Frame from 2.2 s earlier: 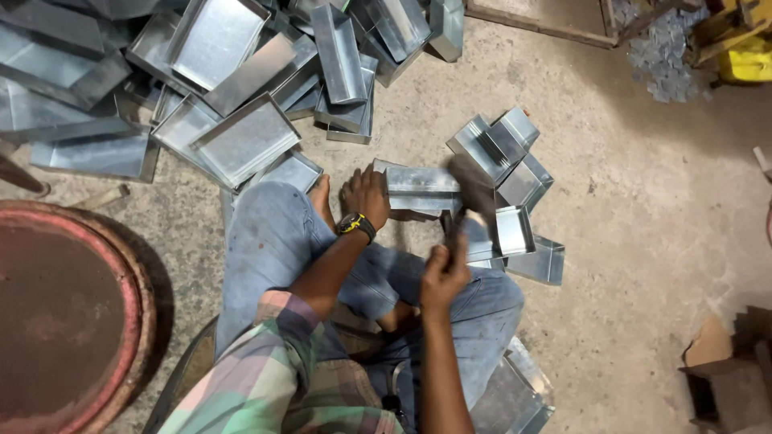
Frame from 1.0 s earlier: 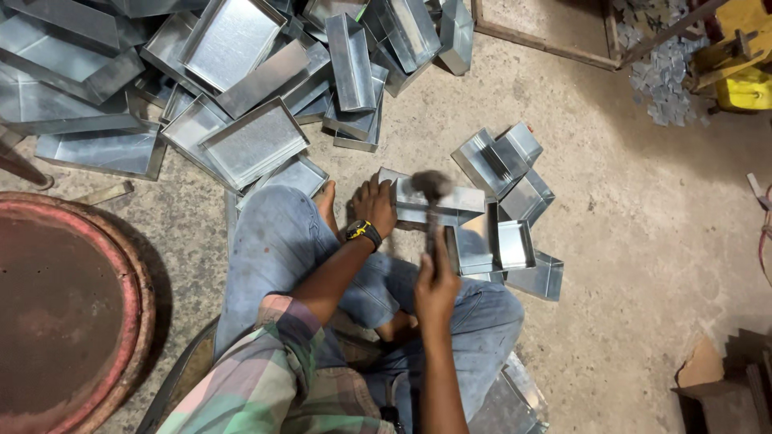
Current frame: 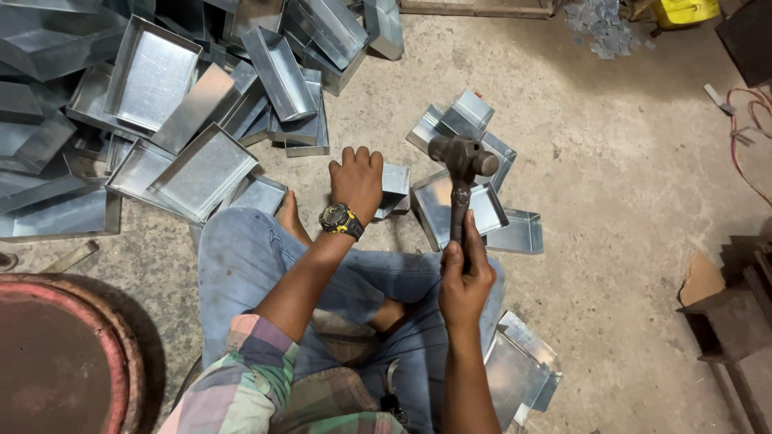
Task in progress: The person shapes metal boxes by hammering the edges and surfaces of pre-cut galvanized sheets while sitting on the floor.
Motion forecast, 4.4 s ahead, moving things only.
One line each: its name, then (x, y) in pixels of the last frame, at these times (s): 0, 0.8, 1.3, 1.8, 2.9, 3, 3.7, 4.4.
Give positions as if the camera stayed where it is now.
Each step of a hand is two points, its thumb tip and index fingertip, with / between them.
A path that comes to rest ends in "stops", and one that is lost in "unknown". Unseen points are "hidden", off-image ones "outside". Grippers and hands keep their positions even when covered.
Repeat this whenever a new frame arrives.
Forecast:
ball-peen hammer: (461, 193) (457, 209) (476, 190) (457, 209) (457, 207) (394, 200) (351, 210) (383, 209)
galvanized metal box: (384, 188) (390, 182) (360, 191) (358, 193) (374, 189) stops
left hand: (374, 169)/(373, 166) (352, 185)/(353, 169) (361, 181)/(361, 175) (358, 181)/(358, 173) (330, 203)/(317, 181) (333, 203)/(322, 182) stops
right hand: (451, 245)/(468, 216) (449, 246)/(463, 220) (457, 230)/(474, 206) (443, 250)/(459, 226) (426, 238)/(443, 224) (399, 233)/(409, 215) (365, 244)/(370, 214) (381, 247)/(393, 219)

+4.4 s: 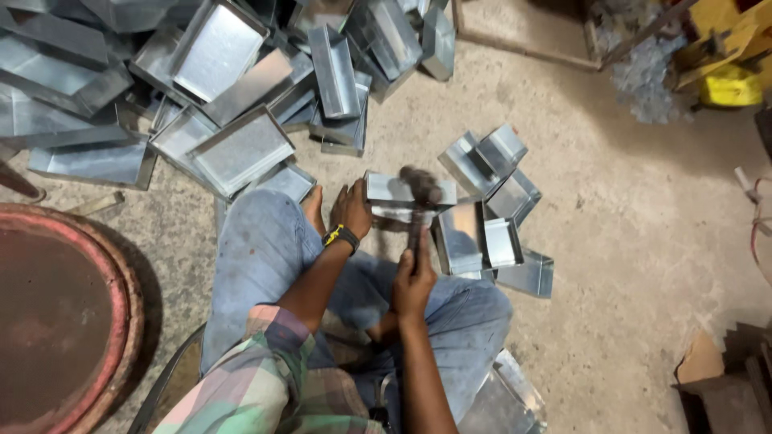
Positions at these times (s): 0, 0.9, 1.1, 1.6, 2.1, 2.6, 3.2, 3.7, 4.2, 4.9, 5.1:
ball-peen hammer: (417, 215) (501, 193) (469, 205) (455, 209) (401, 208) (404, 208) (499, 241) (477, 229) (460, 233) (462, 243) (476, 238)
galvanized metal box: (409, 198) (425, 185) (425, 193) (413, 194) (414, 192) (417, 193) (406, 186) (412, 185) (408, 192) (235, 18) (229, 37)
left hand: (366, 204)/(360, 178) (410, 168)/(413, 159) (409, 170)/(413, 161) (377, 201)/(373, 176) (370, 203)/(368, 179) (371, 203)/(365, 181) (422, 196)/(418, 173) (424, 197)/(424, 171) (391, 191)/(396, 173) (246, 65)/(250, 79) (377, 154)/(367, 145)
right hand: (410, 251)/(426, 225) (490, 246)/(507, 218) (472, 240)/(486, 214) (451, 254)/(466, 228) (401, 247)/(409, 221) (408, 245)/(416, 224) (478, 267)/(498, 255) (462, 265)/(478, 246) (453, 262)/(466, 246) (453, 258)/(463, 246) (462, 262)/(474, 249)

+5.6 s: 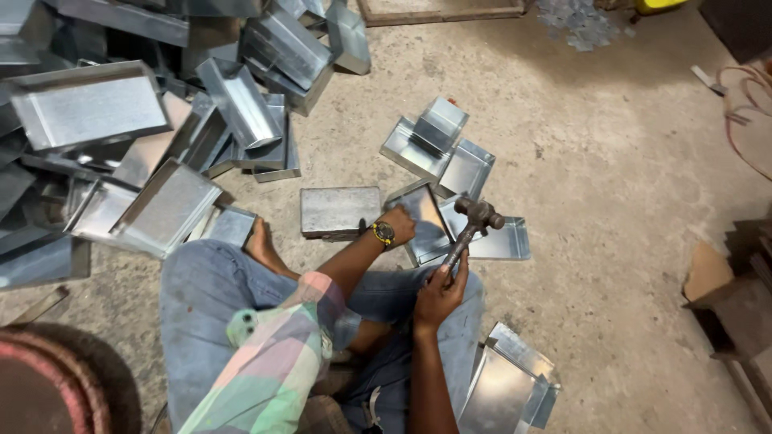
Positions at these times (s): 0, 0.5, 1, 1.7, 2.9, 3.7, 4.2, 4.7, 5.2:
ball-peen hammer: (464, 239) (452, 227) (446, 224) (403, 228) (405, 205) (358, 215) (486, 225) (428, 214) (369, 219)
galvanized metal box: (420, 223) (348, 200) (347, 198) (347, 198) (330, 201) (334, 189) (336, 176) (346, 169) (360, 149)
left hand: (408, 232)/(403, 233) (341, 226)/(339, 227) (358, 187)/(334, 154) (341, 193)/(351, 162) (313, 182)/(307, 158) (317, 173)/(309, 150) (315, 157)/(306, 140) (323, 150)/(312, 134) (337, 144)/(319, 123)
right hand: (445, 264)/(466, 249) (435, 263)/(450, 244) (424, 262)/(446, 239) (404, 261)/(413, 239) (389, 242)/(409, 221) (374, 241)/(381, 214) (424, 264)/(447, 240) (411, 256)/(428, 235) (369, 255)/(379, 237)

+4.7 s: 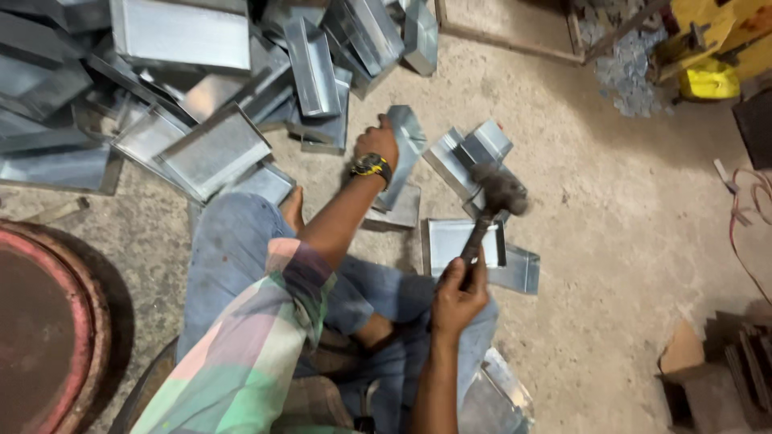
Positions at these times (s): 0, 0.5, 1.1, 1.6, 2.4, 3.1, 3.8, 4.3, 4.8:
ball-peen hammer: (484, 222) (413, 211) (426, 216) (555, 261) (572, 217) (503, 204) (500, 216) (423, 208) (506, 237)
galvanized metal box: (397, 157) (417, 141) (388, 158) (387, 173) (387, 170) (387, 164) (400, 153) (412, 150) (396, 157)
left hand: (383, 132)/(376, 113) (398, 130)/(386, 105) (371, 136)/(362, 124) (368, 153)/(361, 136) (377, 150)/(369, 134) (372, 140)/(369, 142) (384, 122)/(382, 122) (393, 132)/(392, 132) (377, 133)/(375, 134)
right hand: (457, 257)/(477, 242) (405, 245)/(417, 230) (419, 241)/(436, 225) (491, 279)/(518, 262) (519, 257)/(559, 236) (475, 249)/(501, 226) (474, 258)/(501, 237) (416, 236)/(431, 216) (466, 258)/(489, 243)

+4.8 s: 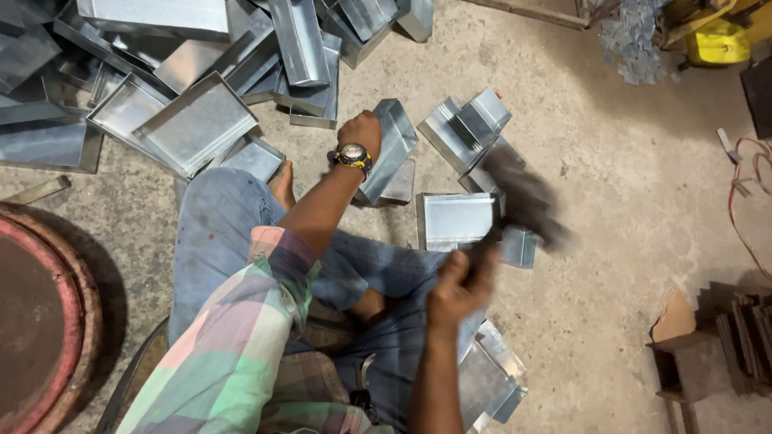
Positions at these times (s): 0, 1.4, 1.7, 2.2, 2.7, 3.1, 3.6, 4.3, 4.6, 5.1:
ball-peen hammer: (497, 231) (546, 241) (586, 237) (479, 224) (510, 204) (517, 194) (471, 207) (431, 208) (543, 236) (447, 210)
galvanized metal box: (386, 149) (406, 176) (398, 179) (402, 180) (368, 176) (368, 178) (370, 176) (365, 177) (371, 178) (390, 186)
left hand: (366, 124)/(364, 126) (368, 173)/(377, 145) (361, 183)/(367, 157) (369, 184)/(375, 161) (372, 173)/(375, 163) (371, 175)/(377, 166) (375, 171)/(378, 164) (372, 168)/(377, 159) (332, 172)/(313, 142) (352, 196)/(339, 164)
right hand: (457, 253)/(480, 237) (499, 279)/(536, 259) (515, 276)/(570, 260) (449, 264)/(484, 239) (464, 221)/(510, 204) (481, 243)/(515, 223) (454, 259)/(474, 236) (428, 244)/(444, 220) (492, 272)/(533, 252) (423, 245)/(448, 223)

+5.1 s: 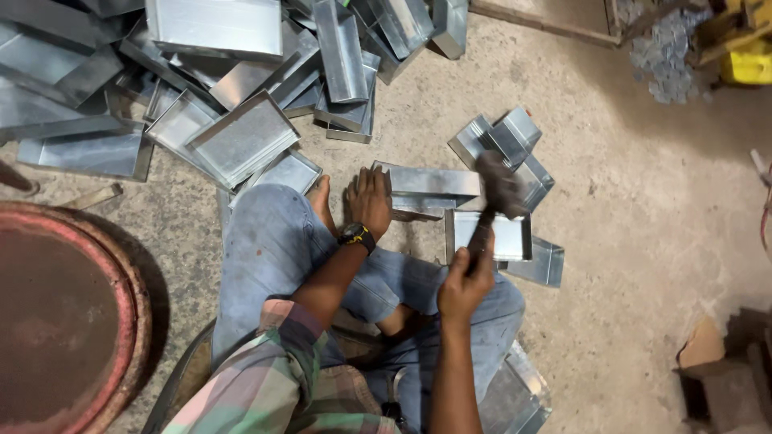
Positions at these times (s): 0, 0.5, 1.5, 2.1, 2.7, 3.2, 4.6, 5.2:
ball-peen hammer: (489, 217) (523, 170) (437, 200) (455, 209) (498, 202) (498, 218) (477, 218) (441, 184)
galvanized metal box: (426, 189) (426, 185) (426, 191) (427, 189) (435, 192) (423, 183) (404, 184) (438, 191)
left hand: (388, 198)/(377, 166) (388, 193)/(378, 165) (390, 195)/(380, 164) (393, 195)/(386, 163) (428, 169)/(428, 160) (394, 176)/(397, 146) (397, 180)/(401, 168) (403, 193)/(401, 180)
right hand: (462, 250)/(488, 231) (494, 234)/(522, 209) (437, 239)/(450, 212) (453, 244)/(473, 223) (499, 247)/(521, 214) (490, 262)/(512, 235) (467, 260)/(484, 238) (462, 232)/(463, 203)

